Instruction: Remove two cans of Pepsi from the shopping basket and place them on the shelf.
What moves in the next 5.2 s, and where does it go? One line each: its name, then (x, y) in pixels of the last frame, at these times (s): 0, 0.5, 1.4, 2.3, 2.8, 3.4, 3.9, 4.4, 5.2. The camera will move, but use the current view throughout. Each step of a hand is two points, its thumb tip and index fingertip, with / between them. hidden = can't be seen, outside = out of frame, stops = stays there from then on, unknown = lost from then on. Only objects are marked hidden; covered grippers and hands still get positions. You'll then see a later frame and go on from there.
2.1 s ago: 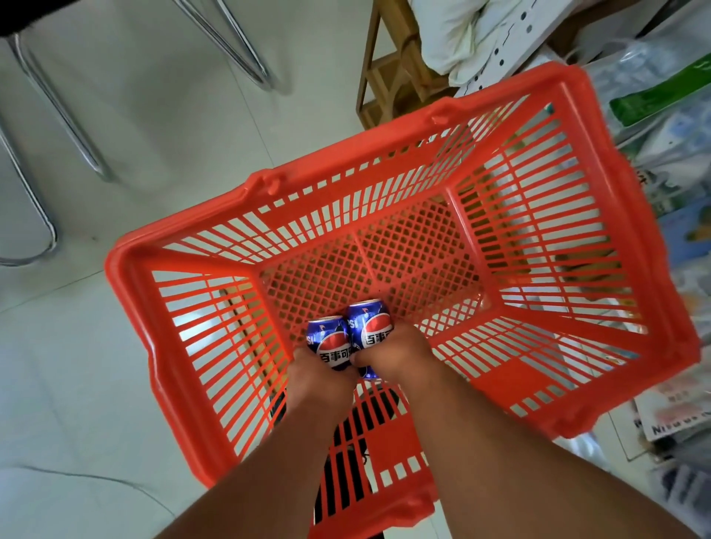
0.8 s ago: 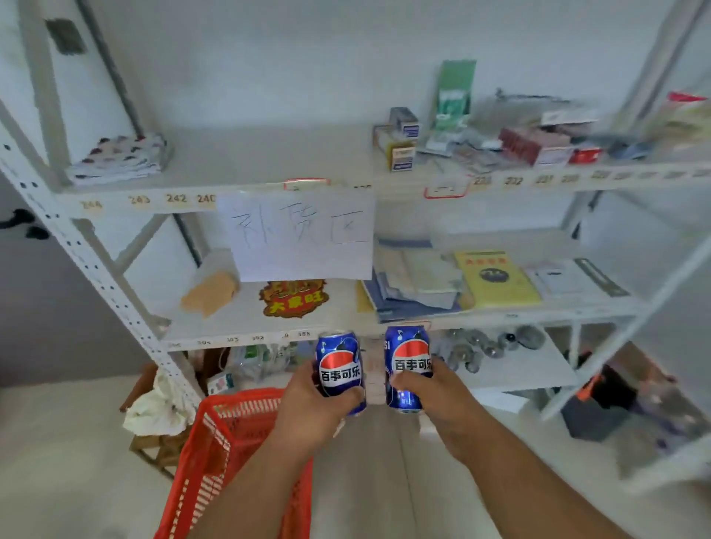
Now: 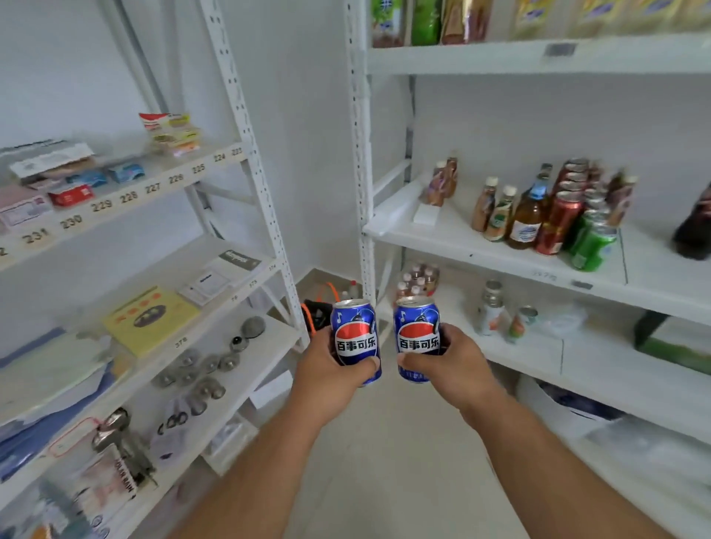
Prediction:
blue Pepsi can: (355, 339) (510, 312) outside outside outside outside outside outside outside
blue Pepsi can: (418, 338) (602, 333) outside outside outside outside outside outside outside
left hand: (375, 367)/(359, 336) (521, 344)/(507, 308) outside outside outside outside outside outside outside
right hand: (402, 363)/(412, 337) (563, 347)/(591, 331) outside outside outside outside outside outside outside

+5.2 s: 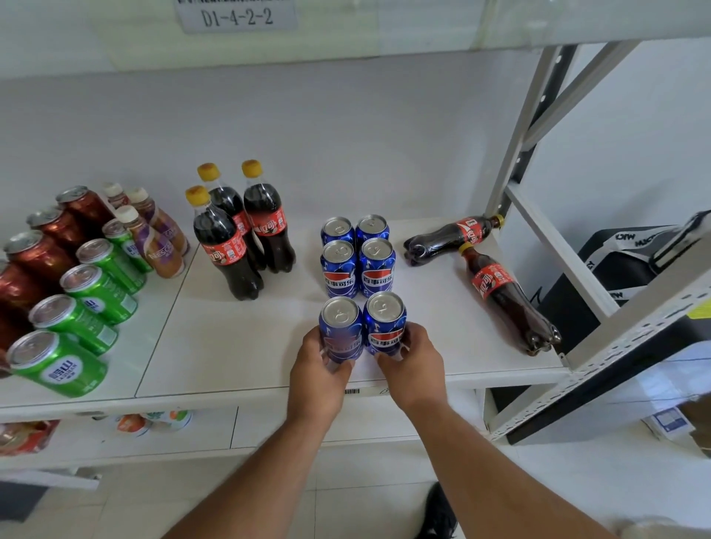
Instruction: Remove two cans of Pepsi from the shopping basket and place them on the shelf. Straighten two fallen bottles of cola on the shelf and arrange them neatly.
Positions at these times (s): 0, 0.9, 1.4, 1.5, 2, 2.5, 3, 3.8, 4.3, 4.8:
blue Pepsi can: (341, 329) (344, 304) (343, 297) stops
blue Pepsi can: (386, 323) (384, 300) (384, 295) (384, 295) stops
cola bottle with yellow cap: (507, 298) (507, 298) (507, 298) (507, 298) (507, 298) (507, 298) (501, 291) (495, 300) (492, 301) (489, 301)
left hand: (357, 356)/(330, 321) (358, 329)/(332, 299) (356, 322)/(331, 294) (355, 322)/(331, 295) (348, 336)/(317, 302) (389, 360)/(379, 329) (469, 295)/(451, 262) (446, 251)/(437, 235) (443, 259)/(434, 234) (453, 262)/(430, 237)
right hand: (379, 348)/(396, 323) (379, 322)/(394, 302) (378, 317)/(394, 298) (378, 318)/(394, 298) (380, 321)/(401, 298) (440, 315)/(466, 291) (510, 296)/(520, 284) (498, 287)/(522, 273) (504, 311)/(522, 297) (497, 307)/(516, 297)

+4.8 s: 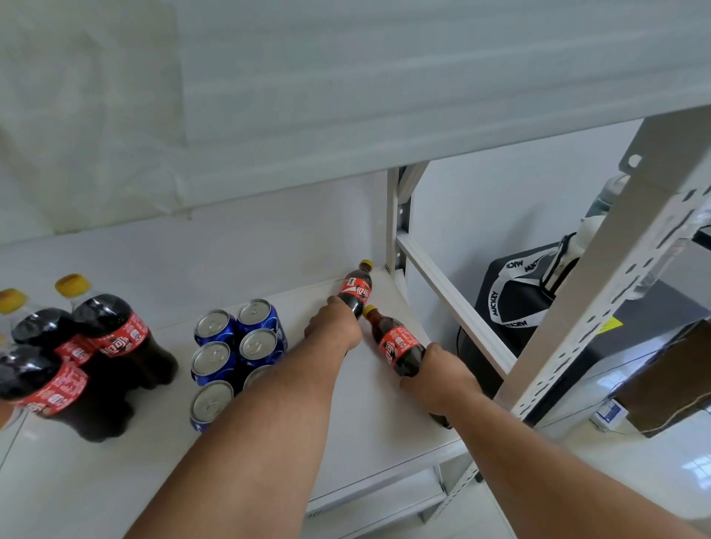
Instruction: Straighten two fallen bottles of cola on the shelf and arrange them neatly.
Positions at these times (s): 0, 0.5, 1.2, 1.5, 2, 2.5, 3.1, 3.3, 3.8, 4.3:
cola bottle with yellow cap: (352, 296) (342, 304) (249, 406) (153, 451) outside (32, 464) (51, 450) (50, 449) (63, 438) (66, 438)
cola bottle with yellow cap: (405, 359) (414, 351) (383, 399) (310, 414) (118, 476) (91, 427) (97, 405) (96, 408) (127, 404) (131, 386)
left hand: (357, 328)/(330, 304) (355, 327)/(329, 314) (296, 435)/(275, 405) (188, 495)/(155, 448) outside (47, 511)/(4, 478) (73, 486)/(27, 454) (74, 485)/(26, 452) (82, 492)/(45, 470) (82, 491)/(50, 470)
right hand: (406, 377)/(424, 357) (400, 369)/(418, 357) (375, 437)/(379, 423) (276, 464)/(295, 435) outside/(98, 486) (72, 485)/(68, 455) (96, 450)/(86, 430) (99, 452)/(88, 436) (107, 471)/(142, 426) (122, 437)/(148, 410)

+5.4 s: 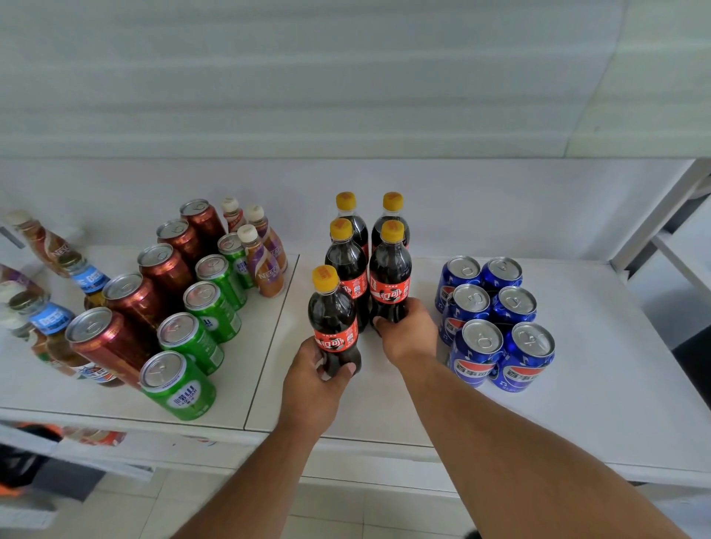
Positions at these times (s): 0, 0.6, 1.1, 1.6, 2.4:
cola bottle with yellow cap: (334, 323) (335, 323) (335, 324) (336, 322) (366, 312)
left hand: (350, 366)/(331, 340) (350, 366)/(332, 338) (351, 366)/(332, 339) (334, 367)/(325, 339) (361, 351)/(362, 327)
right hand: (379, 316)/(393, 304) (378, 316)/(395, 302) (378, 319)/(398, 302) (360, 377)/(369, 356) (377, 347)/(370, 340)

